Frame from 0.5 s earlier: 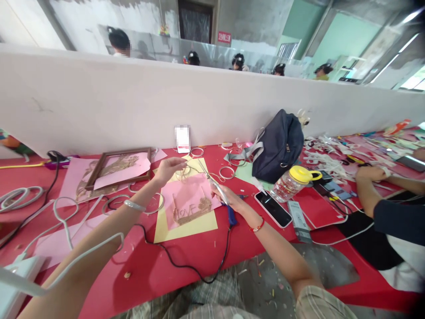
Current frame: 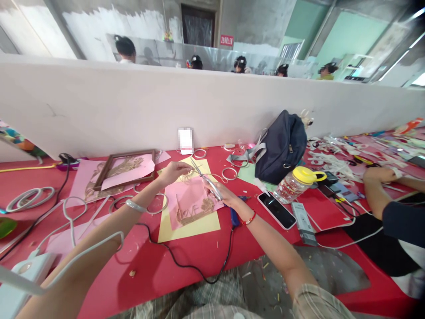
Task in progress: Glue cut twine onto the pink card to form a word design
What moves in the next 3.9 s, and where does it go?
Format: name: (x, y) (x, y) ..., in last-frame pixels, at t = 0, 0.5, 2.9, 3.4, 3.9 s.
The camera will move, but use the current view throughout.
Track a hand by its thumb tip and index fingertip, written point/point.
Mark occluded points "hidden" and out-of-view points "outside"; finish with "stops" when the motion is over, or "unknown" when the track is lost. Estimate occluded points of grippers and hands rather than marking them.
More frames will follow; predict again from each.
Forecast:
left hand: (194, 170)/(193, 170) (194, 169)/(192, 169) (201, 167)/(192, 171) (201, 163)/(196, 167) (198, 160)/(191, 164)

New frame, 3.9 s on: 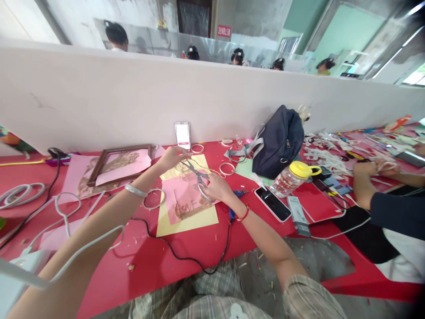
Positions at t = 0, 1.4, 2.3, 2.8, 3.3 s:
metal scissors with white handles: (198, 175) (202, 170) (217, 167) stops
blue hot glue gun: (236, 198) (236, 198) (226, 200) (212, 199) (188, 209)
short piece of jute twine: hidden hidden (174, 196) (157, 191) (157, 193)
right hand: (198, 184)/(204, 182) (201, 177)/(207, 178) (224, 203)/(238, 197) (227, 195)/(226, 196) (213, 202)/(207, 212)

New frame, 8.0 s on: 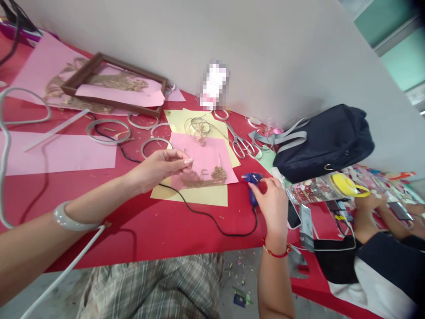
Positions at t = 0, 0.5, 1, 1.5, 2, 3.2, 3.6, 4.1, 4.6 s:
short piece of jute twine: (192, 164) (199, 172) (205, 172) stops
left hand: (195, 162)/(187, 166) (202, 172)/(193, 169) (200, 169)/(196, 168) (199, 190)/(203, 174) (198, 190)/(202, 173) (198, 190)/(204, 176) (198, 190)/(203, 176) (198, 190)/(204, 175) (198, 186)/(202, 171)
right hand: (251, 179)/(255, 182) (199, 171)/(200, 180) (209, 172)/(209, 181) (206, 176)/(213, 184) (206, 175)/(215, 182) (206, 177)/(207, 184) (204, 178)/(214, 183) (207, 177)/(220, 180) (209, 177)/(221, 179)

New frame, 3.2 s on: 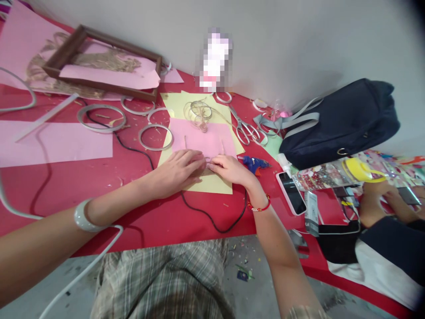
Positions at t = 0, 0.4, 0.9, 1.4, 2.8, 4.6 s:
pink card with twine LOVE design: (203, 147) (203, 147) (203, 147) (203, 147) (204, 148) (223, 92)
left hand: (201, 178)/(207, 165) (201, 178)/(206, 164) (201, 179)/(207, 163) (200, 175)/(204, 159) (202, 149)/(207, 145) (190, 100)/(186, 114)
right hand: (208, 165)/(209, 172) (207, 166)/(217, 171) (209, 165)/(223, 168) (212, 165)/(224, 167) (215, 141)/(222, 135) (228, 118)/(227, 118)

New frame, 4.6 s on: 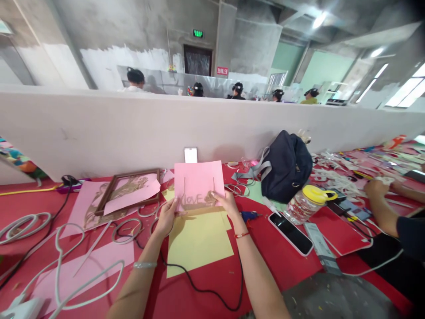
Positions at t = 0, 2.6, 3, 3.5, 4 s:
left hand: (182, 199)/(182, 203) (180, 201)/(177, 210) (178, 201)/(173, 212) (179, 199)/(180, 208) (194, 208)/(191, 207)

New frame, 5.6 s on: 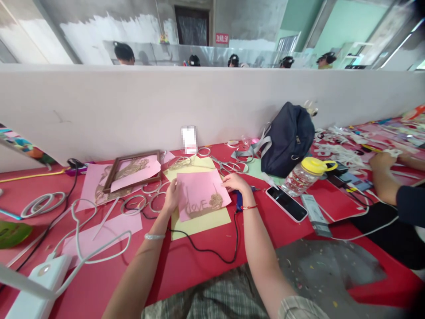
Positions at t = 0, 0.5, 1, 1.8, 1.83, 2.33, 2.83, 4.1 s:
pink card with twine LOVE design: (202, 193) (199, 199) (200, 202) (203, 203) stops
loose coil of jute twine: (181, 163) (181, 163) (181, 163) (181, 163) (181, 163) (181, 163) (181, 163) (170, 171)
left hand: (184, 181)/(183, 182) (170, 179)/(169, 174) unknown
right hand: (219, 186)/(222, 186) (220, 191)/(222, 194) (220, 187)/(223, 193) (221, 180)/(219, 179) (221, 179)/(219, 178) (235, 185)/(240, 190) (233, 176)/(236, 179) unknown

